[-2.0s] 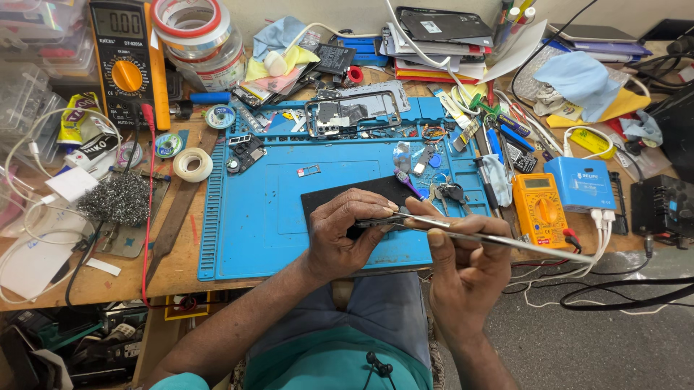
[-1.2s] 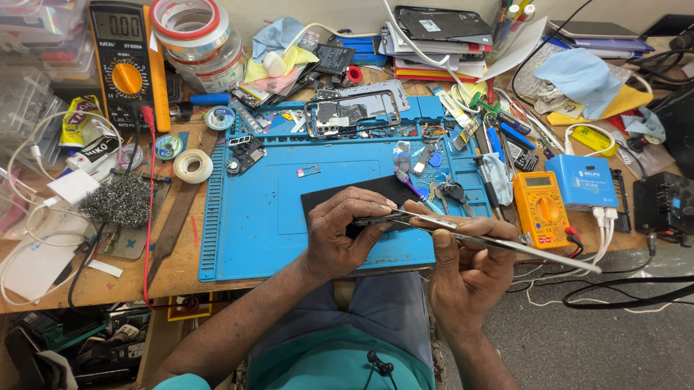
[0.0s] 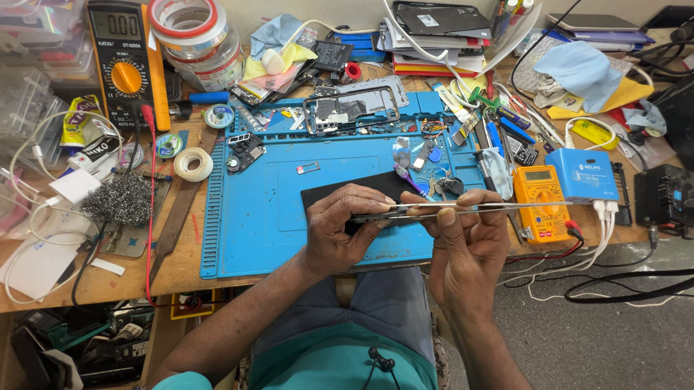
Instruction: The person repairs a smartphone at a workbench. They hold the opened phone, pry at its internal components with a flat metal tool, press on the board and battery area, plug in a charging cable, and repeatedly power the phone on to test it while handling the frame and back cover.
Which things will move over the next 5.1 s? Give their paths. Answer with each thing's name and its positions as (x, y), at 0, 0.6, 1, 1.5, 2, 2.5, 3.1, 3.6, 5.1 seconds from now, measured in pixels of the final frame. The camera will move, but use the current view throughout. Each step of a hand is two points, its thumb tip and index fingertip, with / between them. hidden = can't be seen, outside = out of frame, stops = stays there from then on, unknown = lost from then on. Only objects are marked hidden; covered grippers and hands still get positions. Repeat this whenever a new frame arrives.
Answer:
opened smartphone: (375, 217) (340, 169) (330, 157) (328, 167) (360, 211) (366, 214) stops
long metal tweezers: (483, 207) (510, 229) (386, 161) (406, 168) (460, 214) (491, 250) (483, 264) (472, 271) (472, 266)
left hand: (390, 221)/(384, 209) (339, 165)/(326, 155) (286, 129)/(332, 105) (305, 164)/(318, 126) (382, 245)/(348, 194) (381, 238)/(371, 216) (382, 247)/(375, 226) stops
right hand: (446, 212)/(459, 198) (480, 226)/(500, 217) (395, 164)/(396, 151) (425, 168)/(424, 157) (437, 214)/(451, 199) (433, 238)/(459, 232) (419, 250)/(442, 240) (411, 254)/(435, 243) (414, 251)/(436, 243)

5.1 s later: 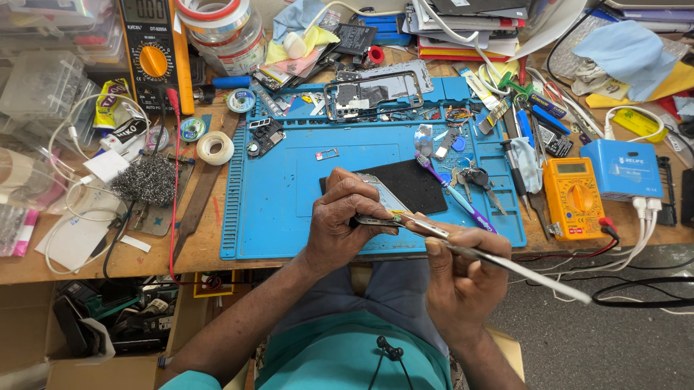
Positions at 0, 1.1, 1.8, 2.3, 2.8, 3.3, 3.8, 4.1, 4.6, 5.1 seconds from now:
long metal tweezers: (493, 259) (485, 235) (495, 266) (494, 248) (490, 238) (495, 243) (492, 250) (494, 240) (489, 265) (488, 211)
right hand: (432, 241)/(456, 234) (446, 228)/(465, 221) (434, 243)/(457, 237) (435, 235)/(458, 227) (433, 229)/(453, 222) (437, 232)/(459, 223) (434, 237)/(455, 230) (445, 232)/(465, 226) (429, 242)/(451, 239) (447, 217)/(457, 205)

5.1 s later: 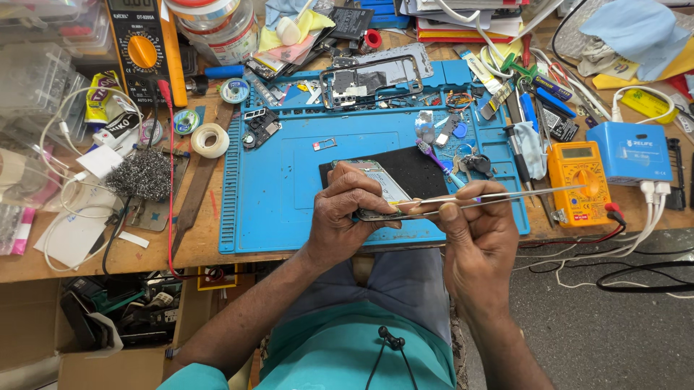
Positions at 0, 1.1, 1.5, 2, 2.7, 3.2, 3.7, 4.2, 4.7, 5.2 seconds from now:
opened smartphone: (381, 190) (402, 205) (495, 205) (371, 239) (432, 314) (443, 330) (428, 305) (427, 327) (466, 352) (445, 359)
long metal tweezers: (490, 198) (447, 170) stops
white charging cable: hidden (626, 271) (626, 271) (620, 282) (564, 342) (553, 347) outside outside outside outside
left hand: (399, 232)/(393, 214) (429, 264)/(410, 258) (430, 261)/(412, 195) (398, 285)/(392, 246) (446, 357)/(441, 313) (452, 373)/(445, 326) (442, 355)/(427, 307) (446, 376)/(433, 328) outside/(470, 345) outside/(449, 353)
right hand: (447, 206)/(457, 193) (453, 234)/(423, 237) (516, 258)/(498, 222) (596, 293)/(603, 281) outside outside outside outside outside outside

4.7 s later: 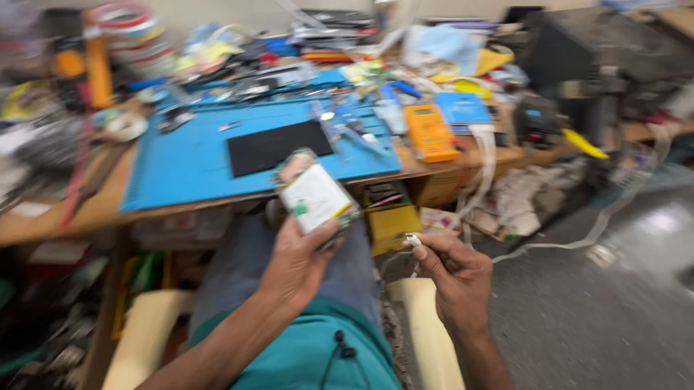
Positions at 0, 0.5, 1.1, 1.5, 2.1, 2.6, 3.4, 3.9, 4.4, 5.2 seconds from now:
opened smartphone: (314, 197) (296, 202) (288, 199) (289, 197) (290, 199) (295, 203) (312, 205) (378, 188) (368, 201) (363, 206)
white charging cable: (434, 255) (424, 256) (419, 258) (417, 261) (422, 261) (424, 262) (463, 268) (378, 266) (371, 266) (368, 280)
left hand: (331, 225)/(323, 201) (313, 230)/(304, 207) (320, 235)/(300, 204) (326, 234)/(306, 206) (326, 235)/(308, 210) (334, 242)/(319, 221) (349, 250)/(336, 222) (360, 232)/(363, 220) (356, 239)/(357, 229) (353, 198)/(354, 179)
right hand: (416, 250)/(414, 238) (343, 260)/(345, 241) (341, 260)/(343, 242) (343, 256)/(344, 244) (348, 256)/(345, 244) (351, 258)/(349, 250) (349, 269)/(359, 221) (385, 229)/(381, 215) (367, 240)/(368, 226) (360, 246)/(362, 227)

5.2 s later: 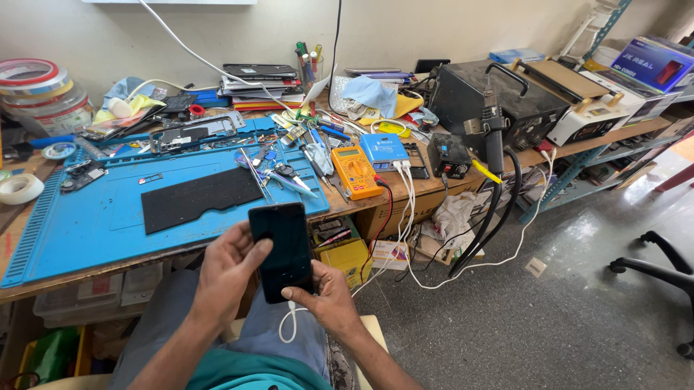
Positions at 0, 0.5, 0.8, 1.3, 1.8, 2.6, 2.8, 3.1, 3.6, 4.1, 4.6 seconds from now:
opened smartphone: (282, 251) (281, 254) (276, 258) (282, 264) (269, 263) (239, 294) (243, 294) (250, 289) (243, 292) stops
white charging cable: (288, 330) (288, 319) (285, 321) (289, 317) (359, 277) (272, 350) (273, 348) (280, 341) (266, 342) (267, 341) (263, 354)
left hand: (268, 245)/(270, 225) (271, 243)/(273, 227) (266, 247)/(267, 233) (275, 261)/(274, 245) (268, 277)/(234, 228) (206, 272)/(252, 248) (214, 268)/(265, 256) (213, 264)/(265, 246) (212, 269)/(262, 249) (213, 270)/(260, 250) (210, 270)/(254, 244)
right hand: (283, 293)/(285, 273) (281, 292)/(284, 273) (277, 295)/(279, 277) (288, 290)/(292, 280) (288, 289)/(285, 264) (241, 269)/(227, 243) (247, 271)/(231, 244) (269, 266)/(259, 229) (251, 269)/(248, 259) (256, 274)/(246, 261) (254, 278)/(241, 263)

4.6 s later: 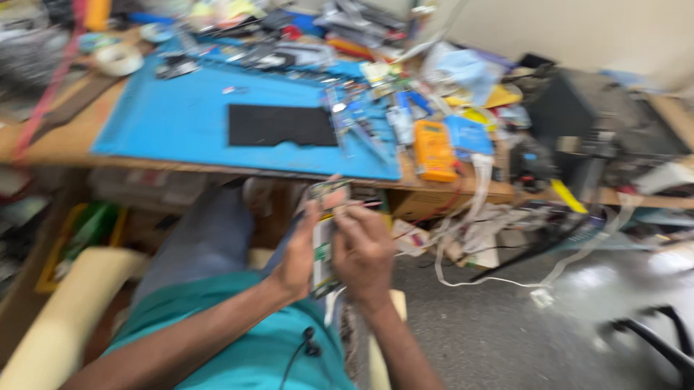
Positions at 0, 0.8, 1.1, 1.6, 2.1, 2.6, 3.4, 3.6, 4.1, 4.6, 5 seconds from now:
opened smartphone: (327, 236) (329, 231) (340, 230) (345, 237) (350, 240) (350, 237) (355, 240) stops
white charging cable: (334, 299) (417, 262) (355, 286) (371, 282) (381, 282) (375, 278) (385, 282) stops
left hand: (305, 205)/(345, 192) (306, 191)/(353, 190) (315, 191)/(344, 202) (353, 216)/(356, 203) (355, 219)/(357, 208) (357, 220)/(361, 208) (358, 219)/(361, 208) (360, 220)/(363, 209) (359, 222)/(364, 209) (354, 223)/(357, 212) (354, 222)/(358, 210)
right hand: (342, 226)/(338, 208) (356, 222)/(354, 200) (360, 208)/(356, 193) (359, 217)/(360, 208) (365, 219)/(363, 213) (368, 219)/(362, 211) (370, 221)/(369, 214) (371, 221)/(369, 216) (371, 221)/(369, 214) (364, 222)/(365, 216) (364, 220)/(364, 214)

